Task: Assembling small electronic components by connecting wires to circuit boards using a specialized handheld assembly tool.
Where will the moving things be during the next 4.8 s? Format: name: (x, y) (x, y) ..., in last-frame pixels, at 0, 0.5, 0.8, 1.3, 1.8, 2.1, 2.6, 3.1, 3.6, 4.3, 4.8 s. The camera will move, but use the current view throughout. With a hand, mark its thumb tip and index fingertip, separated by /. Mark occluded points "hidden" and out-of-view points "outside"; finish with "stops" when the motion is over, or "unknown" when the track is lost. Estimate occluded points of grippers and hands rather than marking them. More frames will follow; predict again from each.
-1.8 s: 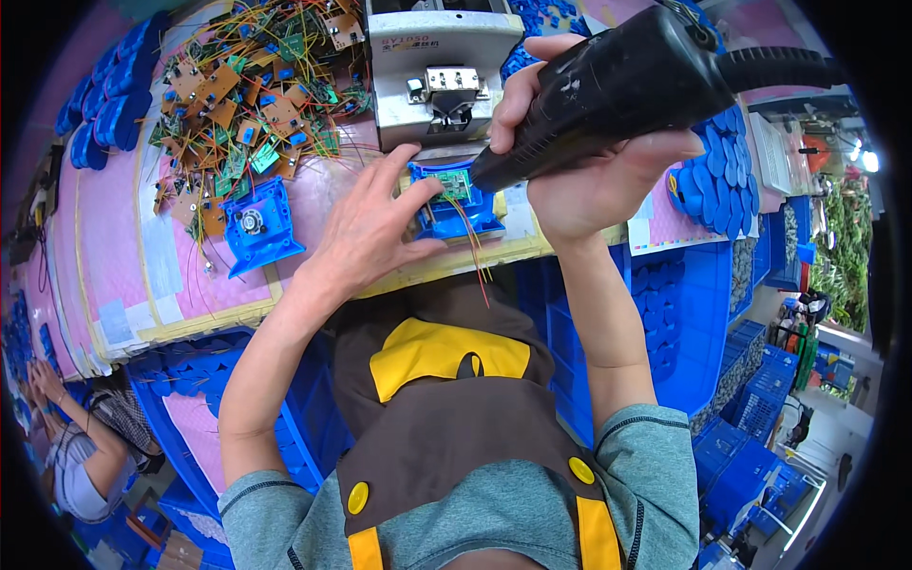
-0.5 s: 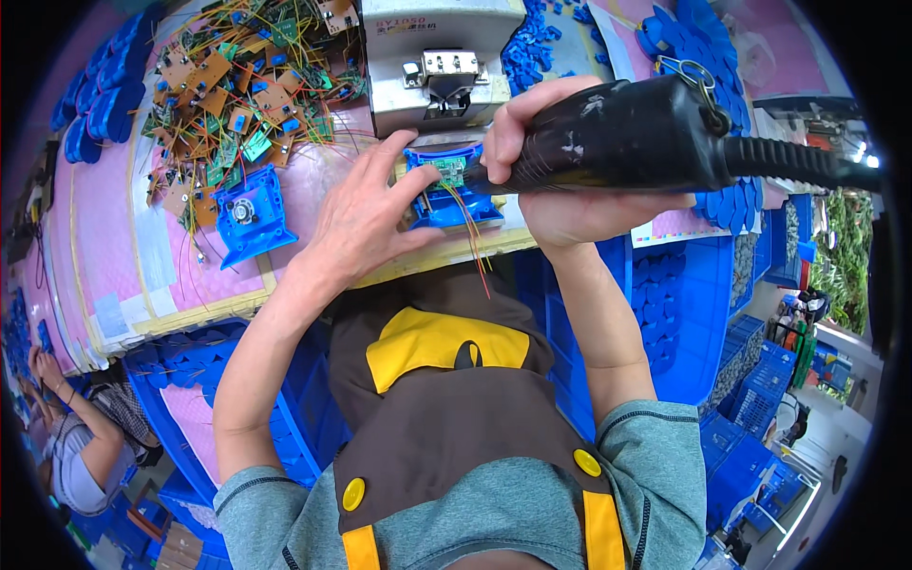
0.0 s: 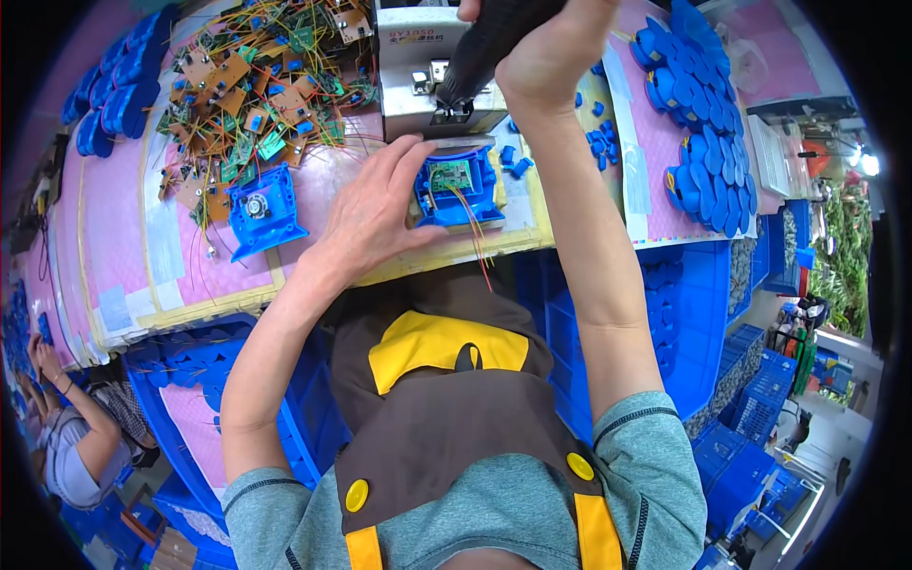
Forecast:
black electric screwdriver: (496, 36) (572, 86) (552, 93) (538, 102) (587, 16) outside outside stops
blue toy shell half with circuit board: (457, 188) (456, 196) (452, 196) (447, 202) (458, 200) (458, 200) (458, 200) (471, 208) (224, 146) (89, 252) (89, 252)
blue toy shell half with speaker: (264, 212) (264, 212) (264, 212) (264, 212) (284, 196) (286, 204) (470, 179) (475, 174) (204, 129) (79, 250) (79, 250)
blue toy shell half with slot: hidden hidden hidden hidden hidden (681, 186) (681, 186) (681, 182) (691, 198) (308, 209) (259, 228)
blue toy shell half with speaker: hidden hidden hidden hidden hidden (690, 188) (690, 188) (690, 181) (700, 193) (326, 213) (291, 207)
left hand: (432, 226)/(428, 144) (431, 227)/(426, 145) (432, 228)/(427, 146) (429, 233)/(425, 153) (296, 252)/(313, 188) (294, 234)/(302, 176) (416, 230)/(420, 184) (435, 229)/(458, 182) (248, 177)/(211, 154) (261, 228)/(234, 168) (262, 250)/(260, 182)
right hand: outside (678, 187)/(476, 54) (656, 121)/(459, 46) (630, 163)/(430, 91) outside outside (592, 77)/(611, 52) (678, 186)/(701, 163) (691, 194)/(707, 160) (329, 239)/(359, 190) (307, 232)/(296, 141)

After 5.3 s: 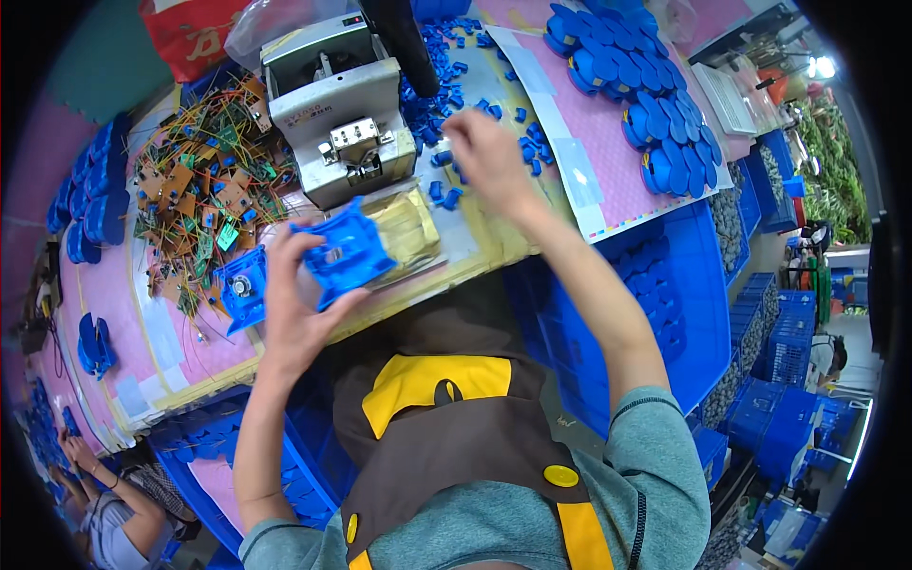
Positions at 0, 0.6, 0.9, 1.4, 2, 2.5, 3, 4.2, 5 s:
blue toy shell half with slot: (343, 254) (392, 234) (388, 236) (382, 243) (374, 247) (355, 261) (355, 261) (355, 261) (394, 238)
green circuit board with wires: hidden hidden hidden hidden (230, 168) (215, 179) (299, 169) (368, 193) (391, 222)
small blue plastic button: hidden (475, 88) (424, 163) (387, 222) hidden hidden hidden hidden hidden
left hand: (359, 292)/(316, 239) (397, 272)/(365, 226) (398, 271)/(359, 217) (403, 268)/(362, 212) (261, 170)/(261, 156) (234, 180)/(233, 167) (256, 257)/(247, 253) (358, 228)/(346, 207) (369, 246)/(372, 237)
right hand: (447, 136)/(447, 129) (475, 85)/(474, 78) (437, 164)/(437, 155) (404, 221)/(409, 222) (379, 221)/(389, 209) (303, 192)/(304, 194) (309, 152)/(310, 155) (383, 193)/(380, 187) (414, 255)/(402, 228)

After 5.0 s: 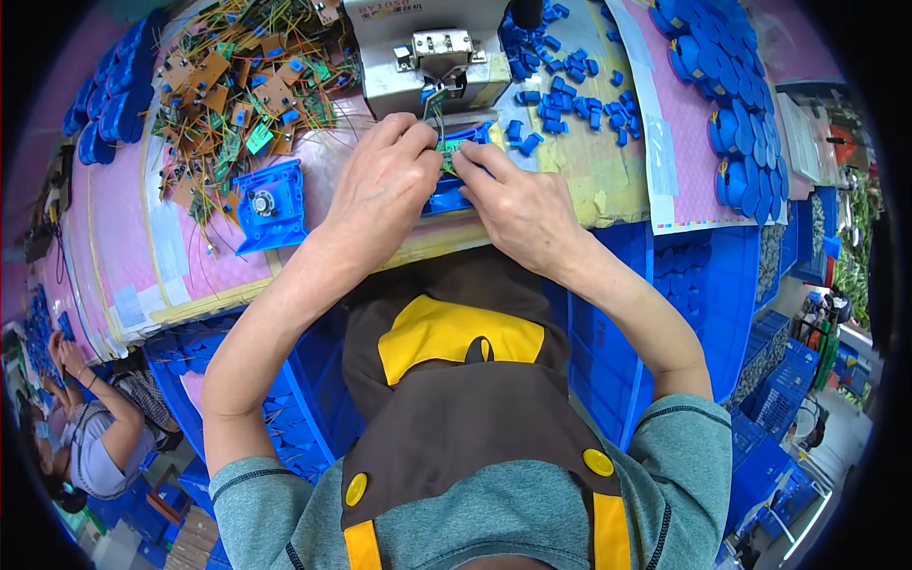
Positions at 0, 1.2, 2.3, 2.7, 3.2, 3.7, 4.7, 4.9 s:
black electric screwdriver: (527, 11) (527, 11) (527, 11) outside outside outside (603, 65) (596, 68)
left hand: (421, 177)/(427, 167) (449, 209)/(427, 127) (447, 211)/(443, 142) (442, 213)/(434, 167) (445, 211)/(434, 156) (445, 210)/(435, 156) unknown
right hand: (470, 197)/(463, 164) (444, 152)/(438, 140) outside outside unknown

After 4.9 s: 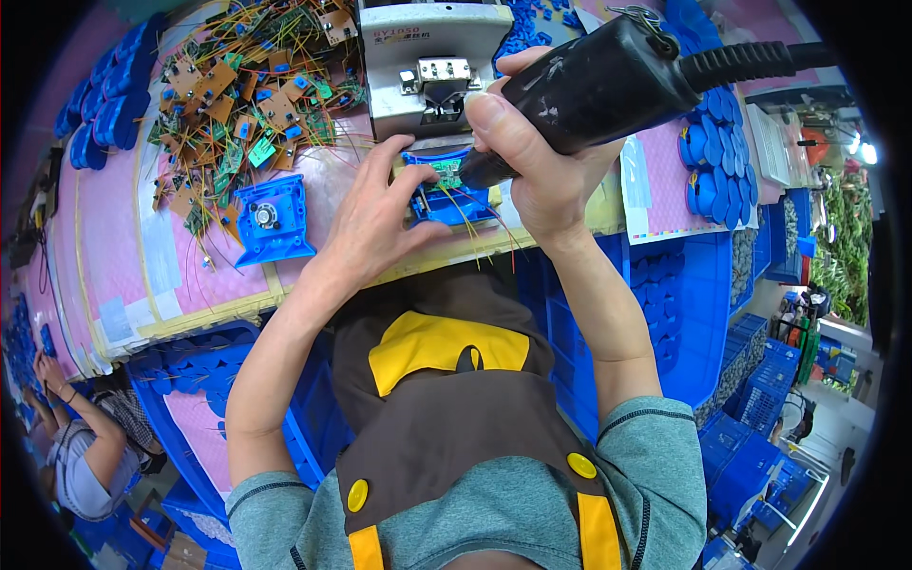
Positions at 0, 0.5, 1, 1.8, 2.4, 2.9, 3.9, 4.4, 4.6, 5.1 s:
black electric screwdriver: (587, 97) (590, 110) (531, 36) (563, 76) (544, 93) (573, 8) outside stops
blue toy shell half with slot: hidden (447, 190) (446, 184) (452, 191) (443, 194) (436, 188) (356, 178) (83, 274) (80, 283) (80, 283)
blue toy shell half with speaker: (271, 219) (271, 219) (271, 219) (271, 219) (271, 219) (290, 215) (334, 162) (77, 281) (72, 288) (72, 288)
blue toy shell half with slot: hidden hidden hidden (705, 195) (705, 195) (705, 195) (705, 197) (595, 187) (374, 228) (267, 233)
blue toy shell half with speaker: hidden hidden hidden (713, 196) (713, 196) (713, 196) (715, 198) (613, 189) (406, 223) (281, 241)
right hand: (468, 107)/(499, 63) (465, 126)/(484, 103) outside (444, 92)/(463, 56) (421, 123)/(438, 108) outside (706, 192)/(728, 180) (632, 187)/(634, 144) (424, 236)/(441, 174) (295, 246)/(272, 160)

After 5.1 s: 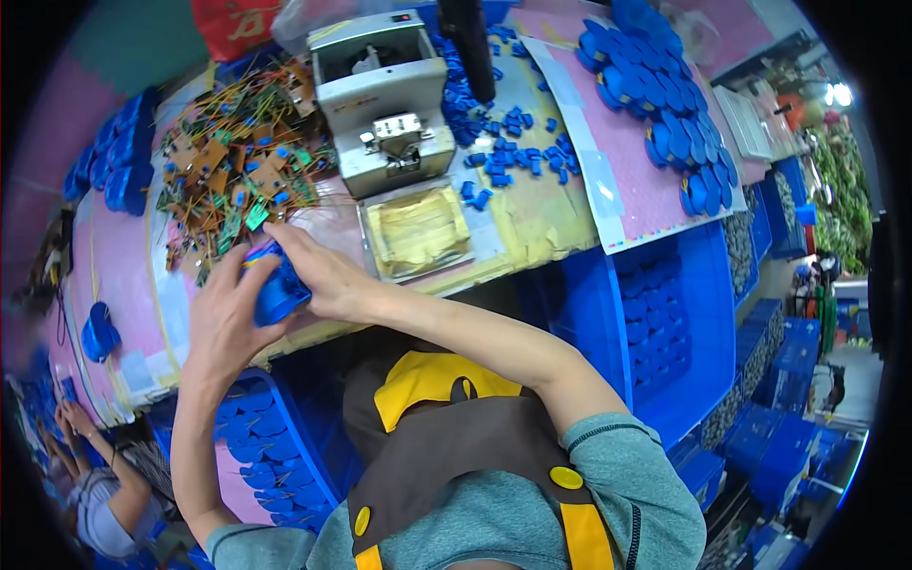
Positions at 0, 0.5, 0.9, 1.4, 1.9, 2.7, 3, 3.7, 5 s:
blue toy shell half with slot: (271, 282) (352, 240) (425, 232) (422, 232) (414, 232) (400, 237) (406, 236) (406, 236) (425, 233)
blue toy shell half with speaker: (285, 289) (272, 276) stops
green circuit board with wires: hidden hidden hidden hidden hidden (187, 146) (187, 140) (373, 157) (420, 218)
small blue plastic button: hidden hidden (491, 117) (449, 209) (422, 223) hidden hidden hidden hidden
left hand: (278, 314)/(266, 254) (362, 280)/(322, 223) (421, 272)/(393, 220) (426, 266)/(384, 196) (428, 262)/(384, 193) (195, 145)/(184, 134) (174, 143)/(184, 130) (356, 217)/(338, 208) (404, 236)/(402, 228)
right hand: (299, 295)/(271, 219) (461, 163)/(458, 154) (497, 124)/(500, 126) (443, 214)/(443, 206) (432, 225)/(433, 220) (405, 214)/(405, 204) (389, 139)/(382, 138) (383, 161)/(392, 156) (444, 257)/(436, 223)

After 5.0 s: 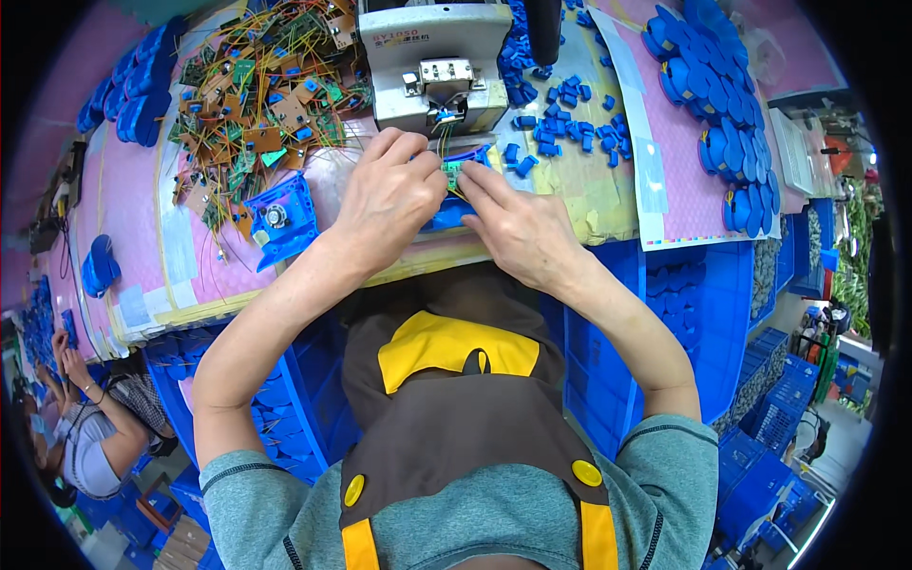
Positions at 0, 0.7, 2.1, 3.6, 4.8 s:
black electric screwdriver: (543, 28) (543, 28) (543, 28) (490, 20) (576, 71)
blue toy shell half with slot: (456, 192) (463, 190) (433, 193) (459, 186) (459, 190)
green circuit board with wires: (452, 175) (458, 176) (426, 185) (456, 174) (455, 175)
left hand: (431, 193)/(429, 184) (453, 169)/(450, 144) (443, 221)/(425, 144) (443, 226)/(438, 178) (440, 225)/(437, 181)
right hand: (471, 222)/(468, 183) (477, 114)/(476, 112) (435, 197)/(439, 174) outside (456, 98)/(477, 86)

